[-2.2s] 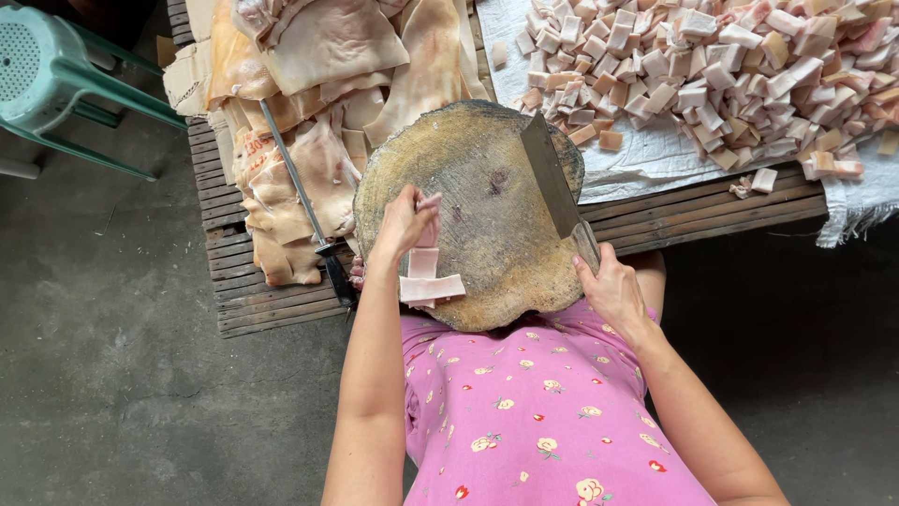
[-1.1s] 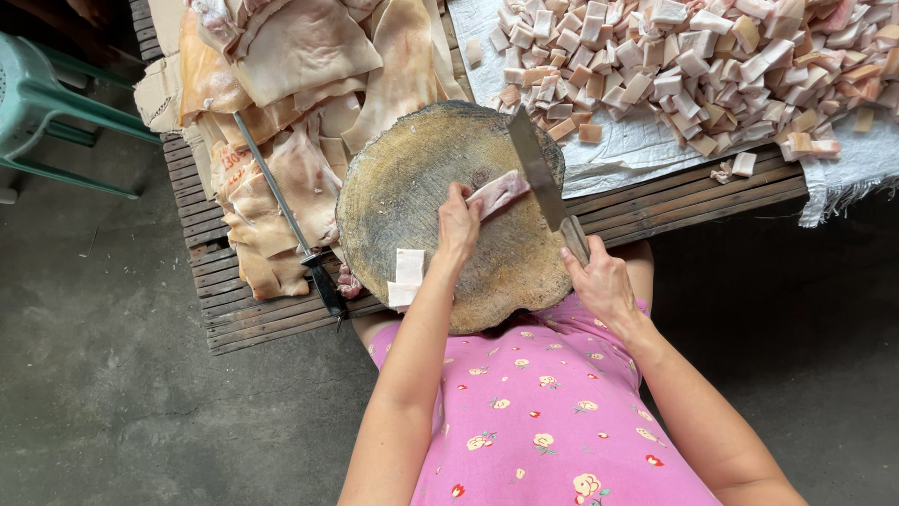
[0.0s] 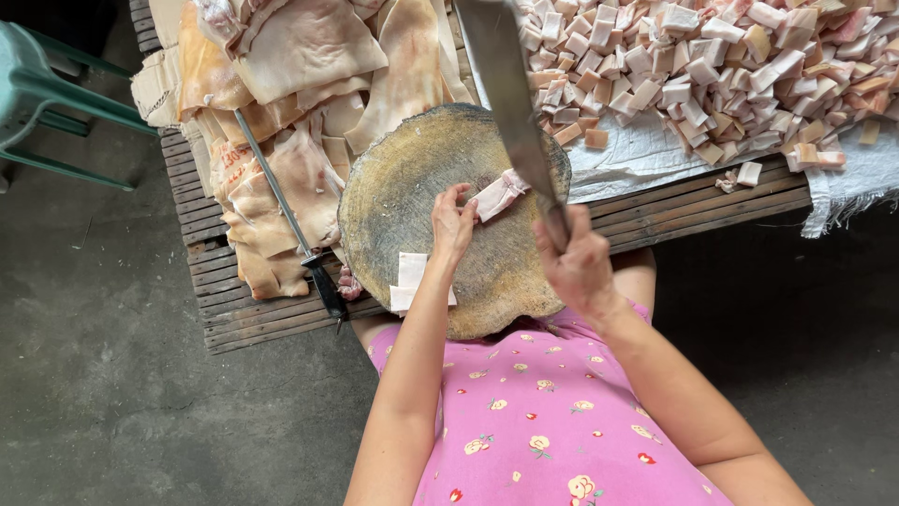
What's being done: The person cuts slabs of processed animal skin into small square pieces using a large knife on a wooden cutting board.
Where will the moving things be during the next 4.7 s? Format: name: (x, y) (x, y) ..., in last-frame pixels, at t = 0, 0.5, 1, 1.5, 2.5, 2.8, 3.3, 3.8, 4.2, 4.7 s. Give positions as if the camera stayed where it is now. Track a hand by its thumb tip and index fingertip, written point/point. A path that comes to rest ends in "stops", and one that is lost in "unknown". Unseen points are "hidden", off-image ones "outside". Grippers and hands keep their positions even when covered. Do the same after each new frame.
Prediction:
large steel cleaver: (517, 119) (486, 164) (519, 238) (570, 160) (519, 176) (514, 113) (518, 169) (545, 208) (564, 161) (550, 171)
narrow pale skin strip: (407, 298) (407, 298) (435, 291) (471, 263) (500, 189) (502, 186) (489, 193) hidden hidden hidden
wide pale skin strip: (412, 271) (412, 271) (412, 271) (412, 271) (412, 271) (412, 271) (412, 271) (425, 279) (426, 282) (505, 176)
left hand: (473, 202)/(468, 187) (475, 210)/(473, 202) (423, 310)/(416, 277) (442, 270)/(443, 260) (471, 200)/(466, 196) (478, 197)/(475, 192) (469, 197)/(467, 182) (427, 270)/(411, 245) (433, 263)/(423, 247) (476, 188)/(470, 180)
right hand: (536, 230)/(554, 221) (517, 218)/(535, 214) (566, 281)/(579, 268) (585, 228)/(602, 228) (549, 244)/(564, 234) (543, 224)/(560, 214) (548, 247)/(562, 234) (586, 260)/(604, 254) (581, 235)/(597, 235) (568, 242)/(584, 233)

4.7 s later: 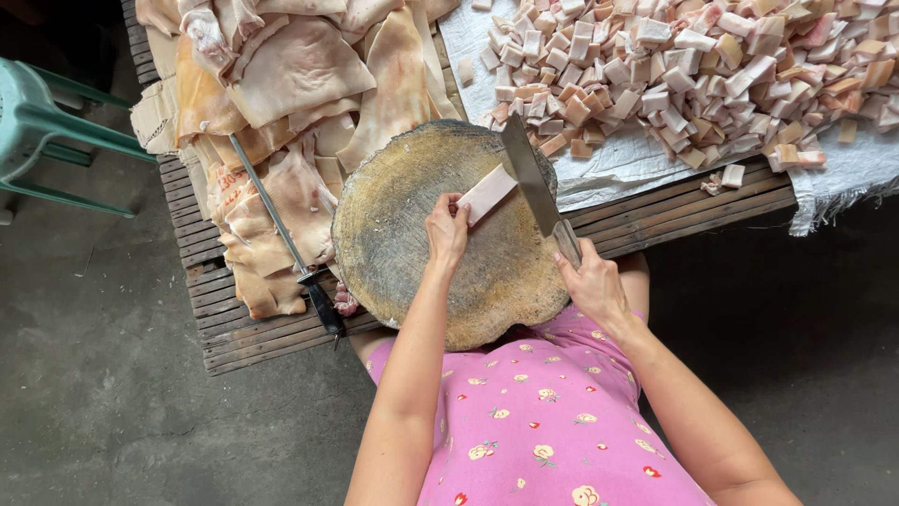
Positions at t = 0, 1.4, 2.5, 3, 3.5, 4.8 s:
large steel cleaver: (535, 186) (502, 159) (543, 197) (496, 190) (515, 193) (522, 185)
black-handled honing steel: (288, 242) (288, 242) (288, 242) (288, 242) (288, 242) (224, 283)
left hand: (465, 204)/(459, 197) (466, 202)/(467, 196) (443, 213)/(436, 197) (390, 218)/(388, 211) (288, 259)/(283, 274) (238, 297)/(227, 287)
right hand: (555, 254)/(572, 244) (536, 242)/(549, 237) (576, 244)/(592, 236) (524, 254)/(541, 244) (537, 258)/(560, 252) (543, 254)/(565, 251)

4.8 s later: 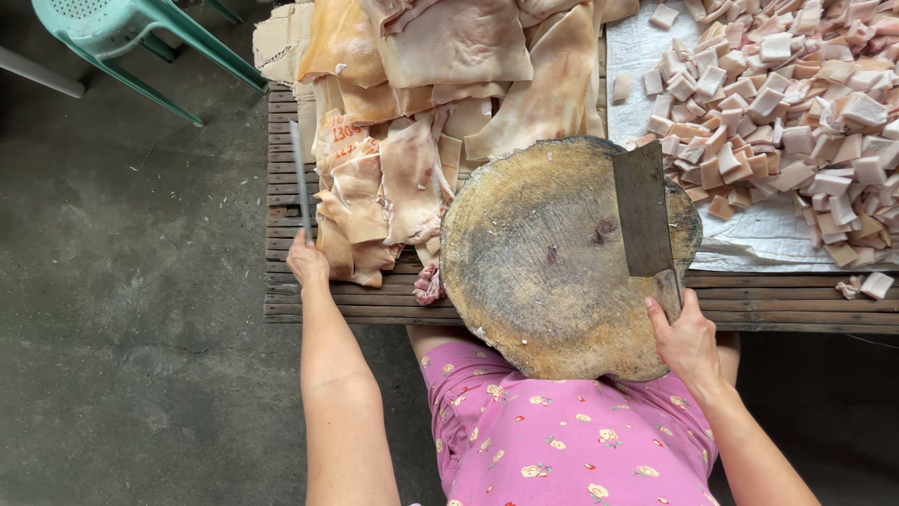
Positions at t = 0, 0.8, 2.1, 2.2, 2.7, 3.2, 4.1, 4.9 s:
large steel cleaver: (646, 222) (637, 218) (626, 219) (626, 219) (638, 214) (673, 228) (676, 227) (647, 213)
black-handled honing steel: (306, 225) (318, 239) stops
pointed skin slab with red spot: (413, 180) (415, 172) (499, 244) (500, 244) (568, 254) (584, 207) (605, 252) (601, 258)
rectangular pale skin slab: hidden hidden (529, 254) (530, 254) (551, 258) (584, 264) (521, 226) (493, 223)
left hand: (306, 240)/(298, 227) (414, 187)/(385, 188) (467, 237)/(431, 211) (468, 234)/(438, 209) (565, 225)/(559, 216) (586, 185)/(578, 170) (484, 224)/(479, 234) (563, 256)/(553, 249)
right hand: (647, 300)/(668, 303) (643, 294)/(667, 291) (632, 295)/(658, 289) (631, 295)/(655, 288) (646, 291)/(659, 288) (668, 305)/(686, 308) (668, 304)/(683, 309) (661, 290)/(677, 279)

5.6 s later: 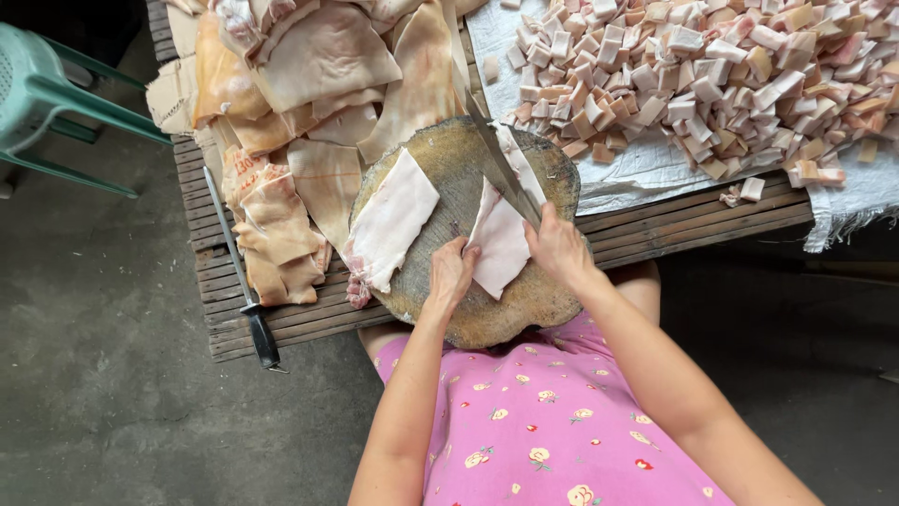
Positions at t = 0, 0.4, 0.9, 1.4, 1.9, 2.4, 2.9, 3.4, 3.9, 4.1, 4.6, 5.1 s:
large steel cleaver: (503, 171) (529, 145) (525, 202) (519, 138) (494, 162) (501, 167) (504, 170) (494, 200) (498, 193) (493, 161) (506, 200) (483, 220)
pointed skin slab with red spot: (499, 239) (502, 230) (485, 230) (497, 220) (489, 233) (475, 225) (483, 212) (486, 225) (471, 221) (473, 218) (477, 213) (472, 228)
left hand: (476, 246)/(471, 242) (471, 236)/(466, 234) (455, 232)/(451, 230) (468, 220)/(460, 217) (469, 230)/(464, 227) (455, 223)/(451, 216) (460, 211)/(456, 203) (472, 217)/(464, 211) (455, 217)/(453, 206) (457, 217)/(453, 203) (459, 210)/(456, 194) (446, 206)/(441, 192)
right hand: (528, 220)/(543, 213) (562, 233)/(576, 223) (558, 272)/(574, 265) (538, 249)/(553, 232) (522, 223)/(539, 222) (533, 261)/(549, 248) (539, 253)/(553, 243) (524, 263)/(542, 253) (532, 251)/(547, 253) (533, 252)/(548, 239) (537, 270)/(552, 266) (517, 279)/(535, 271)

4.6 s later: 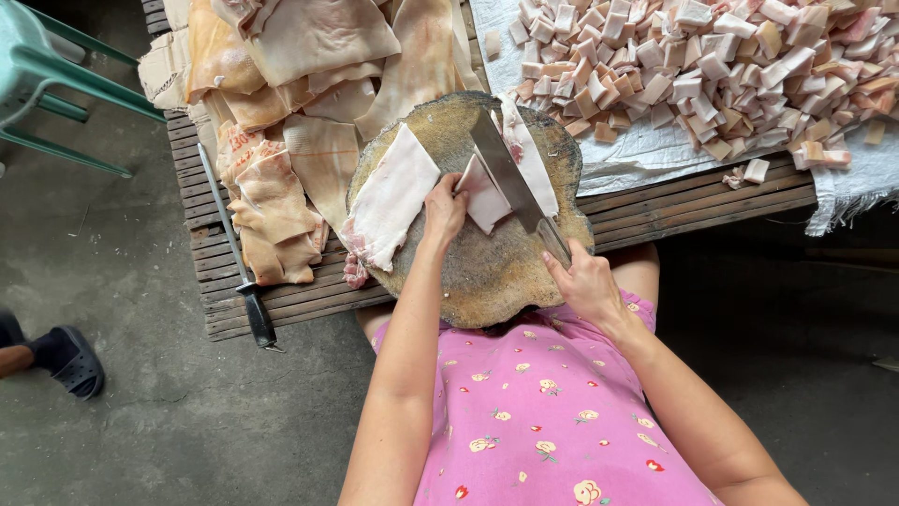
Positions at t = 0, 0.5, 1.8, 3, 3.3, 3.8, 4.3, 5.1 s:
large steel cleaver: (514, 183) (489, 204) (523, 188) (551, 99) (539, 151) (542, 204) (579, 166) (611, 163)
thin small skin strip: hidden hidden (436, 171) (517, 161) (512, 159) hidden hidden hidden
long tan-backed skin strip: (528, 157) (528, 157) (528, 157) (528, 157) (528, 157) (528, 157) (508, 205) (506, 202)
tapered pale skin strip: (511, 171) (511, 171) (511, 171) (511, 171) (511, 171) (511, 171) (476, 196) (534, 165)
left hand: (464, 193)/(461, 177) (451, 189)/(446, 174) (432, 175)/(429, 168) (500, 164)/(496, 163) (497, 165)/(494, 162) (423, 201)/(416, 198) (502, 207)/(455, 195) (504, 169)/(497, 164)
right hand: (545, 255)/(560, 251) (524, 264)/(542, 257) (545, 260)/(556, 254) (575, 213)/(591, 202) (564, 224)/(575, 229) (587, 265)/(602, 262) (591, 240)/(613, 230) (612, 236)/(624, 235)

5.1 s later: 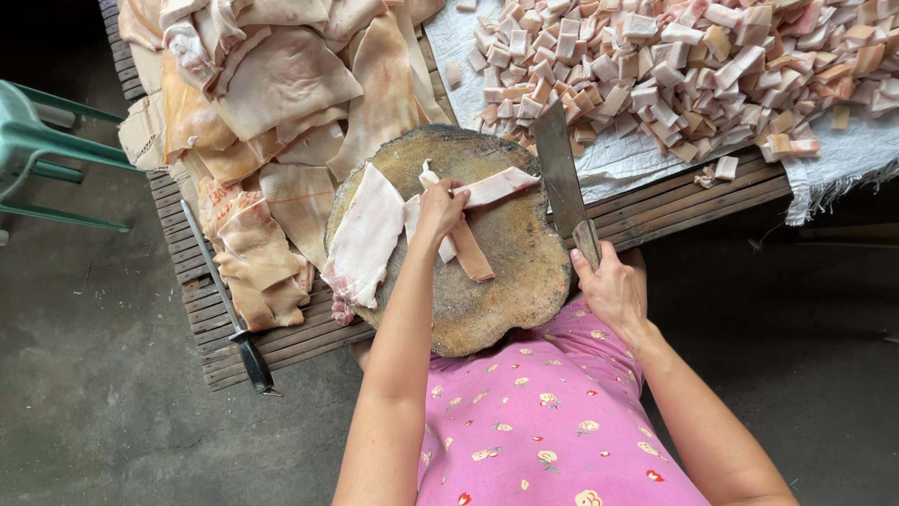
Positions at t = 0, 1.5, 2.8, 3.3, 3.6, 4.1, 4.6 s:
large steel cleaver: (565, 180) (525, 100) (502, 168) (533, 154) (543, 170) (542, 161) (509, 161)
straight pale skin strip: (413, 218) (413, 218) (413, 218) (411, 222) (402, 214) (493, 175) (487, 178)
left hand: (466, 193)/(460, 189) (482, 183)/(475, 178) (407, 207)/(403, 201) (431, 244)/(408, 235) (413, 217)/(400, 210) (471, 183)/(468, 183) (467, 182)/(463, 180)
right hand: (574, 252)/(587, 249) (552, 208)/(568, 197) (542, 246)/(555, 235) (556, 229)/(573, 227) (558, 242)/(575, 248) (562, 232)/(576, 233) (540, 226)/(557, 222)

